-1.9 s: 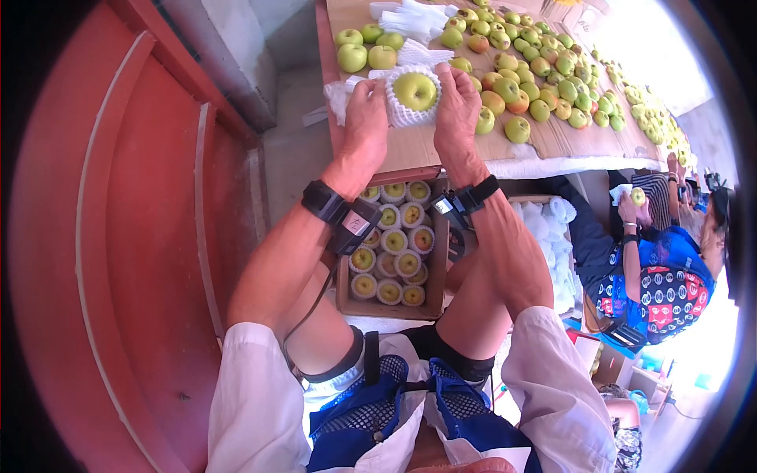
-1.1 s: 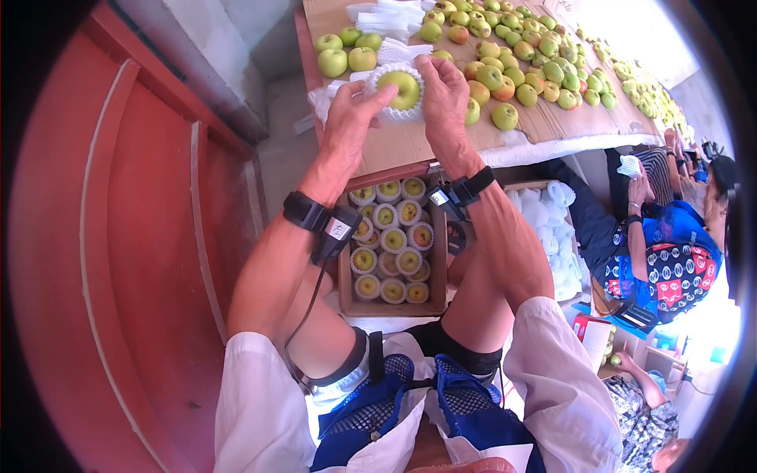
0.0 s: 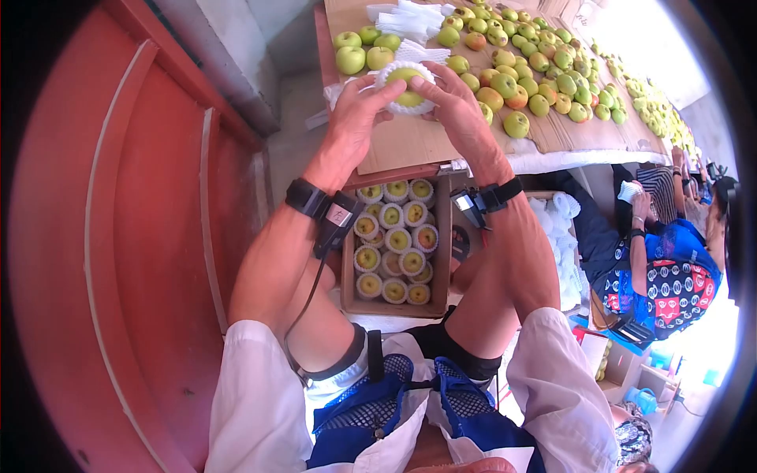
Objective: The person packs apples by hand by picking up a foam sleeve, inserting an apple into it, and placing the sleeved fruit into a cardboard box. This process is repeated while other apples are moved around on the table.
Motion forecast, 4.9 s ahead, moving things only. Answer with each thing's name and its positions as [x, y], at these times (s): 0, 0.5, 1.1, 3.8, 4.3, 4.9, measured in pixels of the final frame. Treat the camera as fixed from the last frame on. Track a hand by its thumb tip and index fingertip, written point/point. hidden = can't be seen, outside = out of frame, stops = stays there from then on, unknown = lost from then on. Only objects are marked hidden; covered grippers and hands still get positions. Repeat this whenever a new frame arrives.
green apple: [407, 86] [407, 82] [407, 89] hidden hidden [411, 286]
white foam net sleeve: [406, 90] [407, 85] [407, 92] hidden hidden [410, 290]
right hand: [417, 79]/[420, 69] [420, 83]/[422, 67] [433, 86]/[428, 70] unknown

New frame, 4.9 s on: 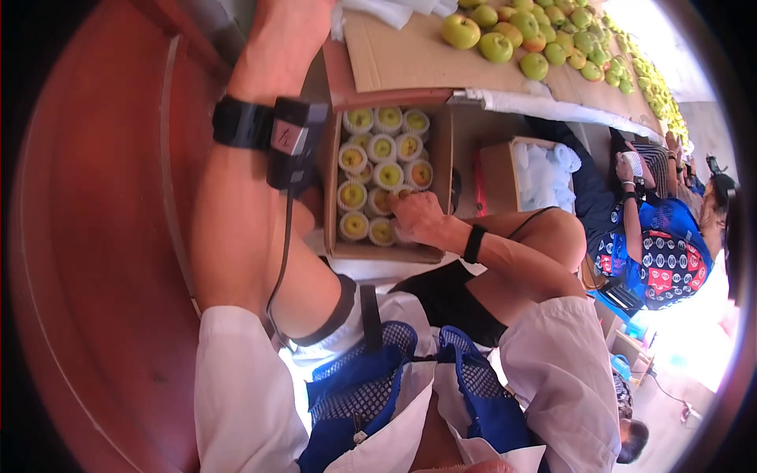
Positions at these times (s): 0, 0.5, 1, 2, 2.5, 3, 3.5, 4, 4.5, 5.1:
white foam net sleeve: [378, 9] [378, 9] [370, 7] outside [453, 10] outside outside [439, 2] [447, 1] [449, 8]
left hand: outside outside outside outside [419, 11]/outside [456, 20]/outside [420, 6]/outside outside outside outside
right hand: [397, 219]/[397, 202] [401, 56]/[401, 44] [381, 47]/[382, 23] [448, 2]/[437, 4] [467, 11]/[447, 5] [457, 13]/outside [450, 16]/[447, 2] [470, 1]/[446, 4] outside [484, 1]/outside

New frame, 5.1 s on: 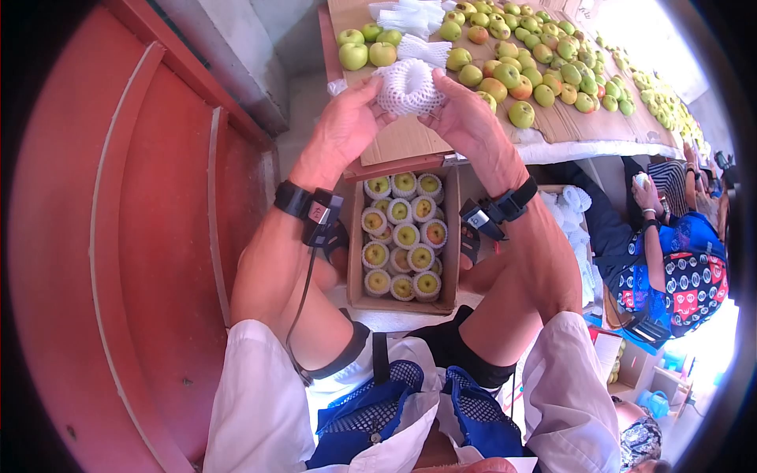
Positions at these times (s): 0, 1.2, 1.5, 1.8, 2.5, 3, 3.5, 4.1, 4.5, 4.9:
white foam net sleeve: [409, 89] [415, 90] [409, 90] [375, 73] [367, 85] [403, 82] [405, 85] [373, 62] [360, 73] [361, 79]
yellow-green apple with red blush: [485, 103] [485, 103] [485, 103] [485, 103] [485, 103] [485, 103] [456, 101] [441, 100] [416, 119] [411, 128]
left hand: [376, 78]/[390, 70] [387, 85]/[383, 81] [393, 92]/[391, 82] [365, 77]/[371, 61] [357, 76]/[361, 58] [372, 77]/[387, 66] [362, 76]/[393, 71] [339, 53]/[367, 36] [330, 64]/[353, 44] [336, 68]/[359, 53]
right hand: [439, 72]/[421, 70] [433, 78]/[423, 85] [422, 76]/[419, 79] [394, 93]/[411, 67] [382, 123]/[386, 99] [424, 80]/[416, 73] [435, 71]/[414, 66] [440, 90]/[451, 72] [416, 130]/[424, 99] [411, 143]/[415, 107]

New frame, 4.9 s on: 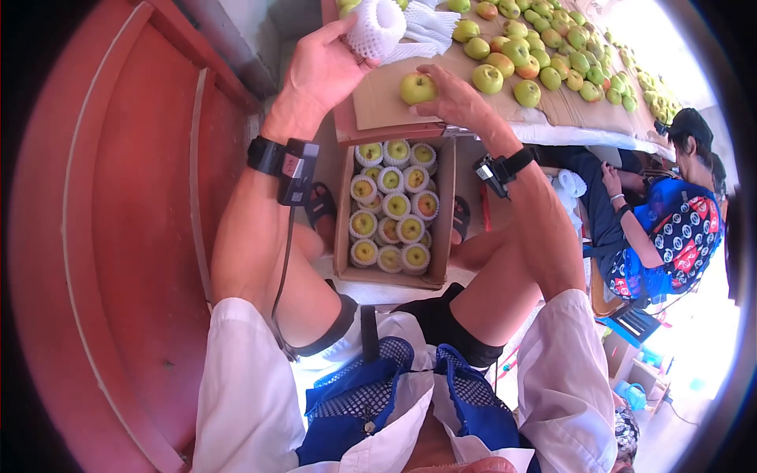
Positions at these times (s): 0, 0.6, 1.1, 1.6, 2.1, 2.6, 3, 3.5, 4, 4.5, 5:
white foam net sleeve: [375, 28] [421, 52] [429, 54] [426, 70] [424, 74] [421, 85] [422, 84] [421, 86] [420, 86] [427, 67] [437, 58]
yellow-green apple with red blush: [418, 89] [428, 87] [428, 87] [428, 87] [425, 80] [422, 81] [423, 79] [422, 81] [421, 80] [428, 61] [439, 49]
left hand: [351, 13]/[374, 3] [396, 30]/[418, 27] [400, 36]/[422, 33] [406, 45]/[417, 42] [406, 53]/[410, 60] [403, 58]/[400, 68] [399, 59]/[398, 71] [401, 64]/[399, 71] [398, 62]/[396, 70] [398, 42]/[403, 50] [404, 30]/[412, 39]
right hand: [416, 104]/[423, 69] [451, 36]/[427, 38] [458, 33]/[442, 36] [445, 54]/[430, 57] [437, 57]/[436, 64] [438, 59]/[442, 62] [439, 60]/[440, 67] [439, 66]/[440, 74] [441, 69]/[443, 77] [451, 43]/[450, 50] [466, 28]/[461, 31]

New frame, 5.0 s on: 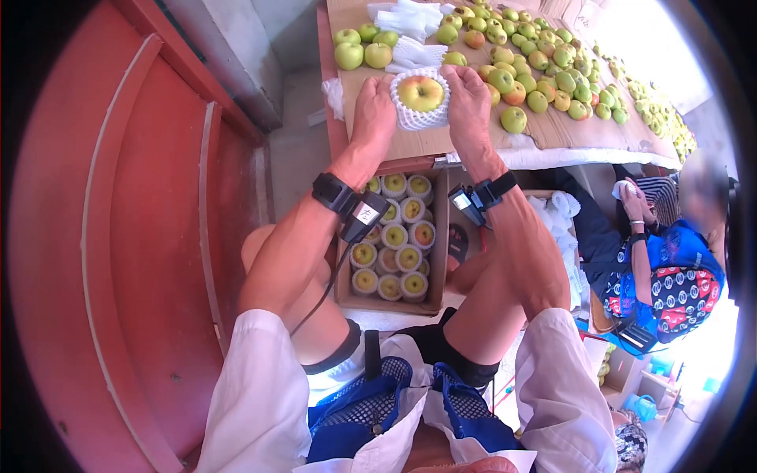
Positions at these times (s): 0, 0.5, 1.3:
white foam net sleeve: [420, 101] [425, 93] [438, 92]
yellow-green apple with red blush: [420, 93] [424, 88] [439, 88]
left hand: [388, 76]/[396, 84] [388, 70]/[393, 83] [420, 74]/[432, 77]
right hand: [445, 69]/[442, 71] [455, 60]/[446, 63] [464, 55]/[455, 56]

